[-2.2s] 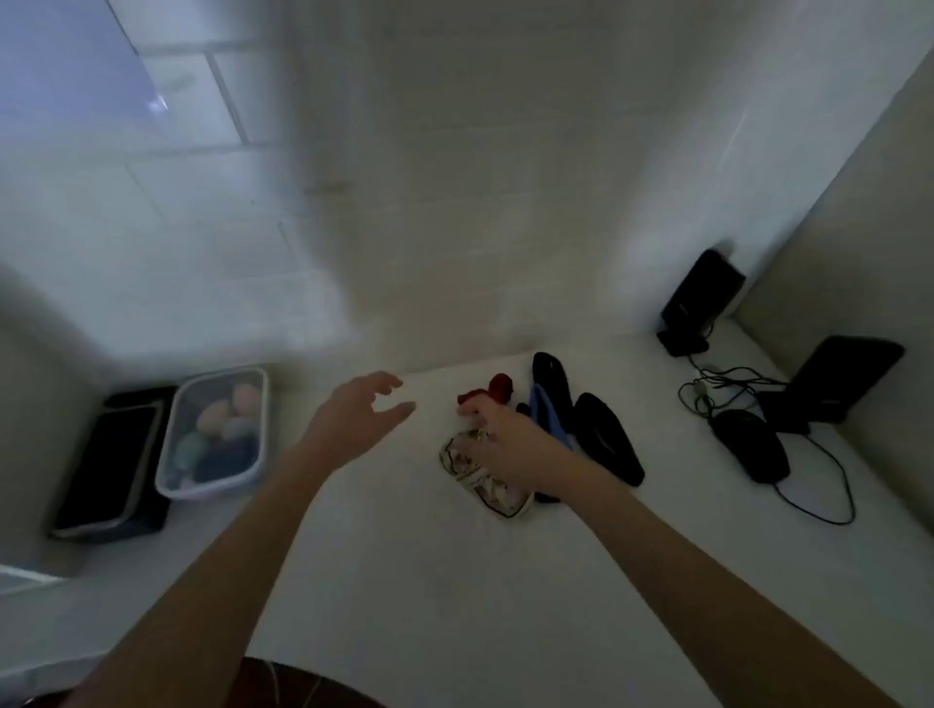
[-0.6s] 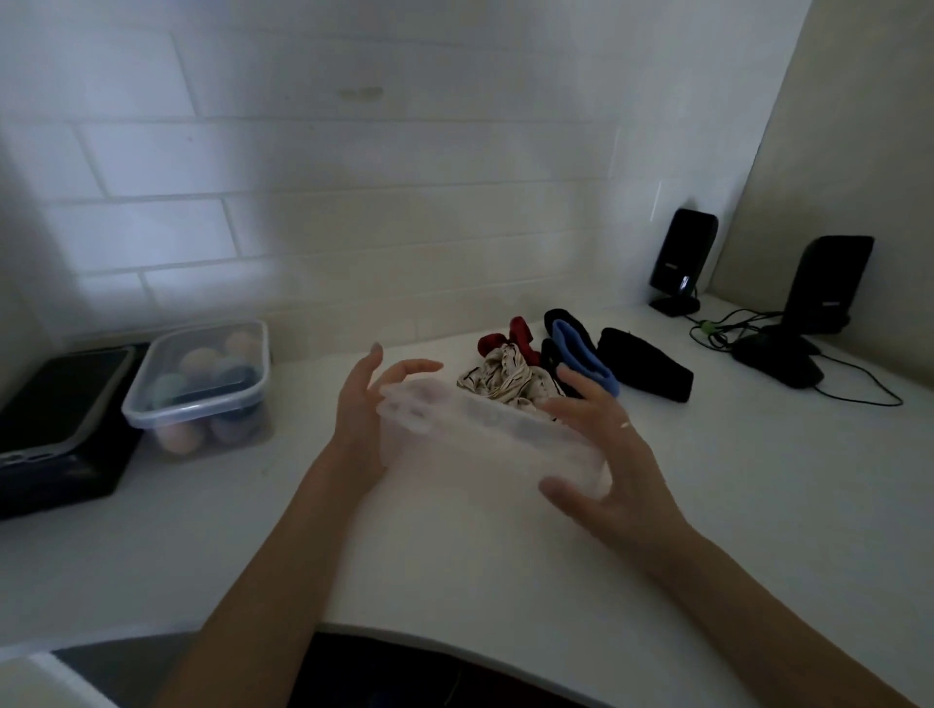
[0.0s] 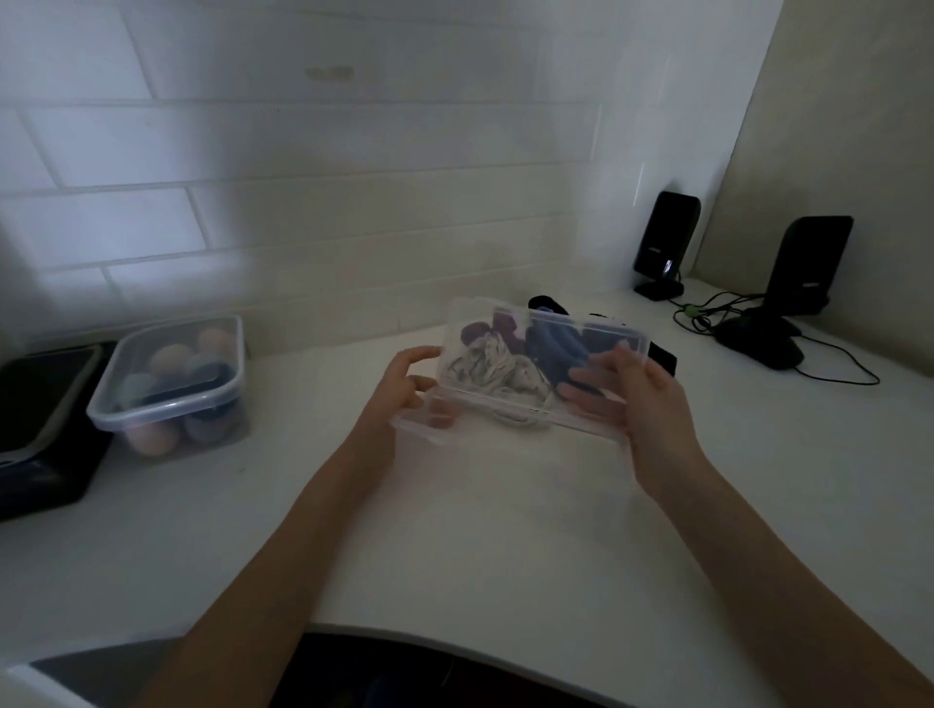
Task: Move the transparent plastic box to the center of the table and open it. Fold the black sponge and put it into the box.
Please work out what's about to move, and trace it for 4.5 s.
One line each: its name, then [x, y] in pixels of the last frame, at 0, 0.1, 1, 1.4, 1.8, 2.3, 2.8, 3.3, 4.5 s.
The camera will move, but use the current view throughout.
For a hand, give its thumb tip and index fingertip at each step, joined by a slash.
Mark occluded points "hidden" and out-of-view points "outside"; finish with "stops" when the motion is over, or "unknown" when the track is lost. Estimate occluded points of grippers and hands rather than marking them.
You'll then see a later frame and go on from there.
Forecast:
transparent plastic box with hinged lid: [518, 423] [531, 430] [504, 408] [519, 408] [539, 415] stops
black fabric sponge band: hidden hidden hidden [671, 354] [674, 349] [599, 354] [550, 372] [516, 387] [545, 376]
left hand: [428, 394]/[442, 352] [439, 411]/[456, 335] [409, 415]/[435, 348] [425, 411]/[450, 351] [470, 368]/[445, 299] [624, 401]/[621, 383] [496, 327]/[520, 346] [528, 371]/[537, 338] [525, 359]/[549, 348]
right hand: [616, 343]/[591, 355] [617, 362]/[623, 356] [573, 400]/[583, 386] [686, 317]/[695, 313] [717, 279]/[694, 293] [625, 320]/[627, 304] [548, 388]/[540, 363] [513, 436]/[513, 401] [549, 369]/[562, 382]

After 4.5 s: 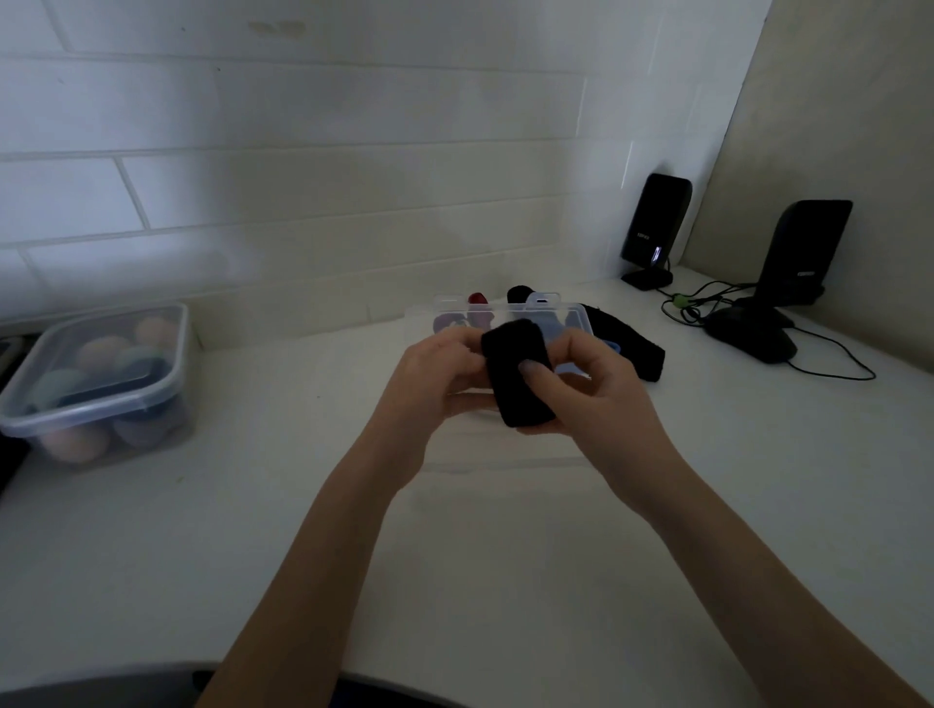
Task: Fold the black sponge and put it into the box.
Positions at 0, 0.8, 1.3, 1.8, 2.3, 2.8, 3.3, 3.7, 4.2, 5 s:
black fabric sponge band: [518, 372] [507, 381] [471, 411] [409, 484] [406, 488] [409, 483] [420, 482] [400, 494] [396, 492] [402, 476]
left hand: [494, 355]/[521, 343] [490, 343]/[489, 355] [464, 410]/[445, 412] [406, 430]/[402, 423] [403, 440]/[420, 458] [424, 443]/[431, 477] [418, 432]/[413, 479] [391, 430]/[407, 432] [385, 444]/[405, 455] [372, 423]/[391, 385]
right hand: [521, 365]/[536, 380] [513, 376]/[511, 378] [479, 377]/[502, 369] [406, 430]/[425, 419] [417, 452]/[429, 431] [428, 445]/[426, 440] [428, 450]/[410, 439] [446, 463]/[400, 431] [441, 448]/[401, 424] [440, 390]/[438, 385]

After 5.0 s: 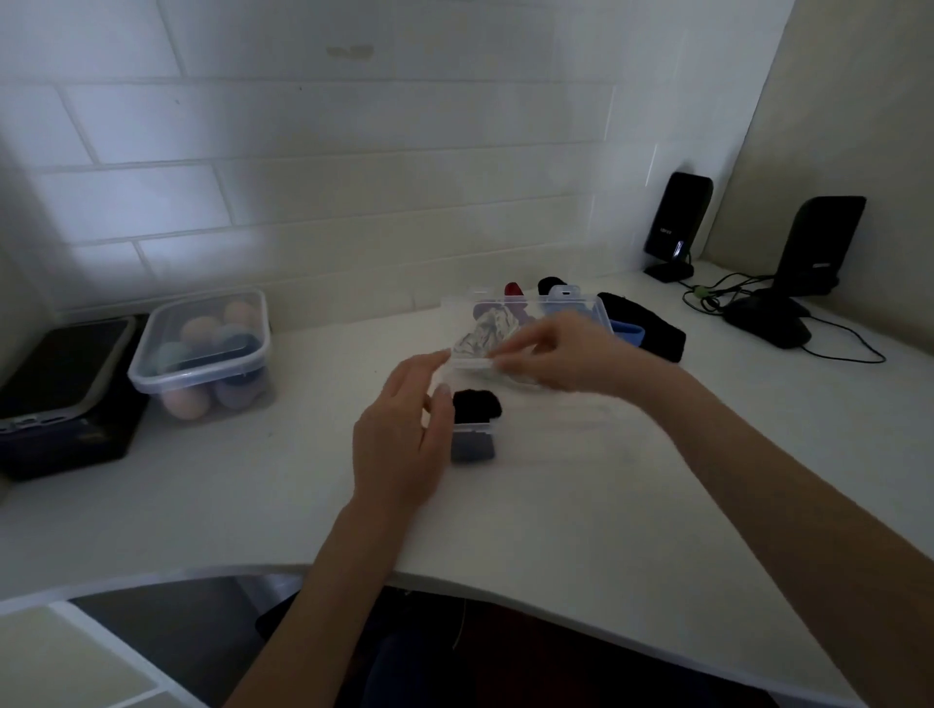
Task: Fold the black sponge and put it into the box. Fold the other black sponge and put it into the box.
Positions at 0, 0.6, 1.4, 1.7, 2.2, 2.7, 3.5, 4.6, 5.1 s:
black fabric sponge band: [644, 326] [626, 308] [664, 298] [611, 289] [556, 291] [539, 307] [516, 323] [525, 359] [537, 402]
left hand: [440, 382]/[450, 355] [452, 380]/[457, 360] [464, 393]/[465, 370] [476, 385]/[467, 342] [560, 315]/[569, 293] [535, 315]/[541, 307] [510, 328]/[480, 275] [530, 367]/[543, 342] [464, 344]/[476, 365]
right hand: [492, 359]/[487, 357] [638, 319]/[621, 308] [670, 304]/[667, 290] [616, 293]/[621, 233] [571, 248]/[569, 202] [542, 290]/[533, 266] [532, 339]/[511, 314] [521, 327]/[514, 334] [525, 368]/[536, 377]

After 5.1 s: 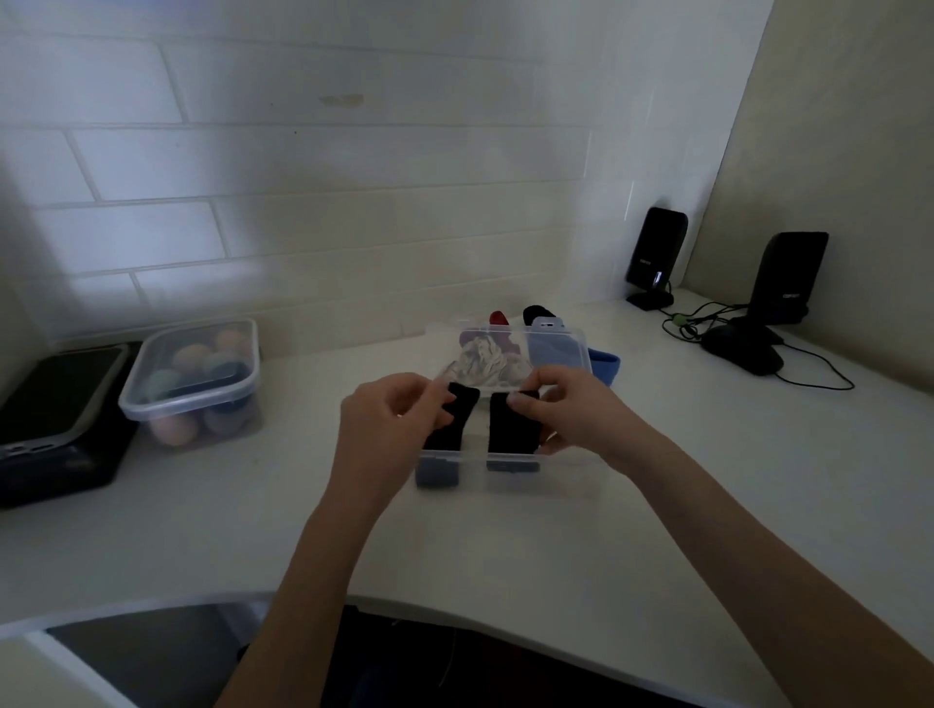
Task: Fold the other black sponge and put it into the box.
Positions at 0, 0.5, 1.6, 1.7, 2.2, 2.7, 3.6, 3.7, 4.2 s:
black fabric sponge band: [444, 436] [443, 436] [433, 467] [434, 466] [449, 441] [431, 466] stops
black fabric sponge band: [514, 429] [484, 446] [481, 458] [480, 458] [481, 459] [481, 468] [483, 474] [484, 478] [482, 469]
left hand: [445, 373]/[456, 393] [456, 405]/[456, 365] [451, 434]/[443, 424] [453, 436]/[448, 420] [454, 430]/[461, 422] [455, 454]/[456, 452] [414, 420]/[422, 411] [410, 424]/[418, 411] [405, 429]/[414, 409]
right hand: [504, 396]/[515, 405] [483, 417]/[499, 425] [479, 437]/[517, 444] [478, 437]/[516, 447] [476, 435]/[512, 451] [475, 433]/[508, 461] [435, 459]/[418, 431] [430, 463]/[418, 441] [479, 474]/[447, 445]

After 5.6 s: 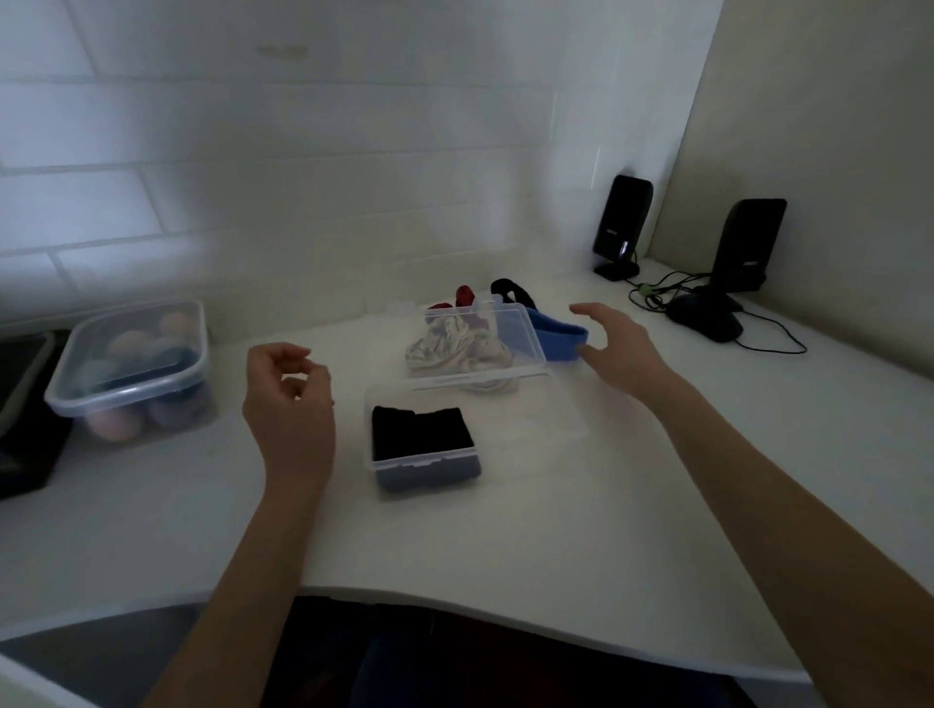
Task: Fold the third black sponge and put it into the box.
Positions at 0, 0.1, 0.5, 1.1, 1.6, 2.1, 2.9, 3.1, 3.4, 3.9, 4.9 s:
black fabric sponge band: [512, 293] [512, 293] [506, 288] [536, 216] [501, 368] [440, 359] [457, 339] [469, 325] [465, 321] [466, 286] [461, 319]
left hand: [316, 369]/[310, 356] [327, 373]/[318, 357] [334, 379]/[321, 365] [332, 375]/[317, 362] [490, 283]/[518, 321] [450, 328]/[460, 293] [472, 340]/[465, 303] [485, 331]/[481, 309] [477, 319]/[486, 307] [463, 323]/[457, 328] [458, 334]/[473, 305]
right hand: [583, 346]/[570, 310] [576, 332]/[562, 303] [518, 309]/[505, 306] [549, 220]/[553, 163] [473, 357]/[488, 253] [469, 345]/[484, 301] [457, 276]/[449, 284] [459, 263]/[461, 272] [451, 309]/[448, 292] [468, 276]/[460, 261] [472, 312]/[484, 336]

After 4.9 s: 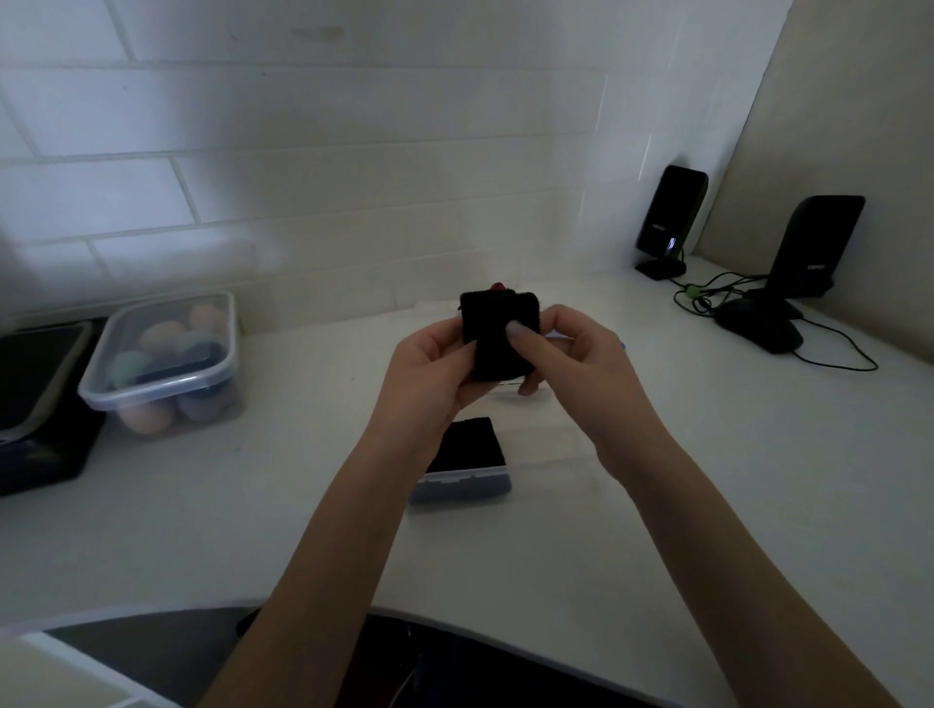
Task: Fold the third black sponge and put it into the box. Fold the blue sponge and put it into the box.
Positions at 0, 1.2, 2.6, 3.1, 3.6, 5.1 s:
black fabric sponge band: [499, 334] [522, 358] [512, 452] [510, 446] [520, 455] [523, 452]
left hand: [492, 344]/[510, 314] [539, 357]/[548, 333] [491, 436]/[506, 425] [502, 448]/[504, 437] [505, 450]/[510, 436] [422, 351]/[439, 340]
right hand: [510, 322]/[521, 349] [518, 315]/[527, 329] [511, 438]/[507, 430] [509, 472]/[503, 437] [526, 454]/[502, 435] [603, 348]/[600, 320]

